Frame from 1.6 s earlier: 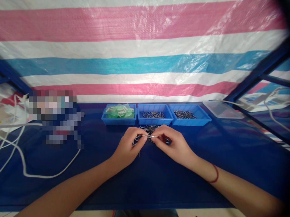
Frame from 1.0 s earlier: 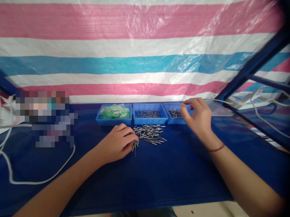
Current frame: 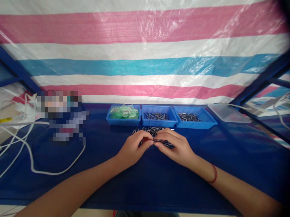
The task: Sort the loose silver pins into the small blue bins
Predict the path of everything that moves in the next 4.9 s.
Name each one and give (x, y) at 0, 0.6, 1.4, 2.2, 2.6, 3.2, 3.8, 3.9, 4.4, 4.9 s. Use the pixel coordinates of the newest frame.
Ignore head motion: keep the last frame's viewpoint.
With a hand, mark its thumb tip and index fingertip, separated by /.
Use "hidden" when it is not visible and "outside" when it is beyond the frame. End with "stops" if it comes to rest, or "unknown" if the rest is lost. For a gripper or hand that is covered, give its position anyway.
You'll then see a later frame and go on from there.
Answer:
silver pin: (154, 140) (155, 140) (155, 141) (195, 111) hidden hidden hidden hidden hidden hidden
left hand: (152, 141)/(152, 142) (154, 144)/(154, 143) (155, 145)/(155, 143) (144, 141)/(148, 137) (149, 149)/(150, 147) (150, 149)/(154, 149) (152, 145)/(153, 145) (153, 143)/(152, 143) (154, 144)/(155, 143) (157, 146)/(159, 146)
right hand: (157, 145)/(155, 141) (158, 142)/(156, 142) (159, 142)/(156, 142) (194, 111)/(195, 111) (171, 125)/(169, 123) (157, 142)/(157, 143) (157, 141)/(156, 141) (155, 143)/(156, 142) (157, 142)/(157, 144) (157, 141)/(159, 143)

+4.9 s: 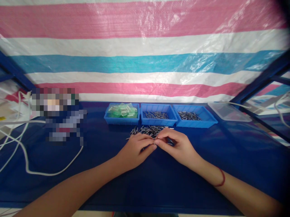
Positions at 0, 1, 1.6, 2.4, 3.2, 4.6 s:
left hand: (156, 147)/(158, 146) (141, 145)/(145, 140) (148, 148)/(147, 146) (151, 143)/(153, 140) (154, 144)/(152, 144) (150, 151)/(151, 150)
right hand: (156, 142)/(158, 143) (185, 113)/(185, 109) (161, 137)/(157, 131) (156, 141)/(156, 144) (158, 139)/(159, 141) (175, 122)/(174, 120)

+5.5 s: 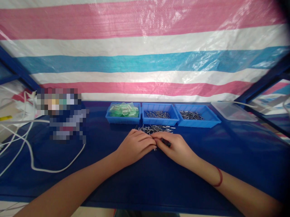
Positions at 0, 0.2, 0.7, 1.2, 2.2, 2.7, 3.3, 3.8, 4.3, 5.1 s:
silver pin: hidden hidden hidden hidden hidden (153, 137) (153, 137) (154, 135) (206, 102) hidden
left hand: (155, 147)/(155, 145) (155, 146)/(153, 142) (156, 146)/(153, 145) (150, 138)/(151, 138) (150, 144)/(150, 144) (151, 139)/(151, 138) (151, 137)/(151, 138) (150, 137)/(150, 137) (160, 163)/(167, 153) (155, 147)/(153, 149)
right hand: (156, 140)/(150, 140) (157, 139)/(154, 138) (156, 141)/(156, 142) (159, 138)/(156, 140) (174, 122)/(172, 121) (156, 141)/(153, 141) (154, 141)/(152, 143) (158, 137)/(156, 138) (204, 104)/(203, 108) (169, 142)/(173, 143)

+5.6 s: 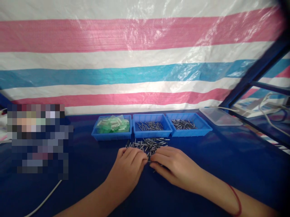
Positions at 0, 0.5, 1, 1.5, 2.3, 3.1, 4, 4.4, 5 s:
silver pin: (149, 160) (147, 157) (147, 156) (178, 120) hidden hidden hidden hidden hidden
left hand: (145, 161)/(147, 161) (144, 159)/(145, 159) (144, 158)/(145, 158) (147, 171)/(149, 165) (139, 155)/(145, 152) (146, 159)/(148, 158) (152, 169)/(156, 167) (144, 162)/(148, 162) (147, 158)/(146, 148)
right hand: (152, 165)/(153, 167) (149, 161)/(150, 169) (151, 159)/(150, 162) (180, 124)/(178, 126) (157, 151)/(156, 148) (157, 158)/(156, 162) (184, 120)/(184, 121) (157, 160)/(156, 158) (151, 159)/(149, 160)

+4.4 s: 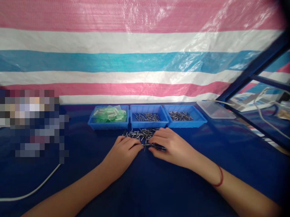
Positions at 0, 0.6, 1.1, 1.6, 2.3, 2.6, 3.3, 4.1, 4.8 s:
left hand: (139, 150)/(143, 150) (142, 146)/(141, 138) (140, 145)/(141, 144) (139, 145)/(141, 144) (135, 149)/(136, 147) (135, 146)/(133, 147) (141, 148)/(140, 148) (140, 147)/(141, 146) (126, 152)/(125, 145)
right hand: (151, 148)/(150, 147) (146, 148)/(144, 149) (145, 149)/(141, 149) (151, 143)/(148, 143) (176, 115)/(175, 113) (151, 142)/(151, 142) (148, 147)/(145, 147) (149, 146)/(146, 148) (188, 110)/(189, 109)

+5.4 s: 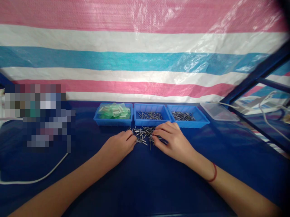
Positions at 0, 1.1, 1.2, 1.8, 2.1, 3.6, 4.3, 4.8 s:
silver pin: hidden (146, 140) (146, 141) (148, 139) (160, 128) hidden hidden hidden
left hand: (135, 142)/(134, 144) (144, 141)/(145, 142) (144, 141)/(145, 142) (143, 141)/(144, 141) (141, 142)/(142, 136) (148, 149)/(146, 150) (146, 144)/(147, 142) (144, 142)/(145, 143)
right hand: (154, 137)/(153, 137) (146, 147)/(144, 146) (147, 146)/(144, 145) (152, 142)/(151, 142) (162, 130)/(162, 131) (149, 143)/(146, 152) (150, 146)/(146, 148) (146, 148)/(145, 152)

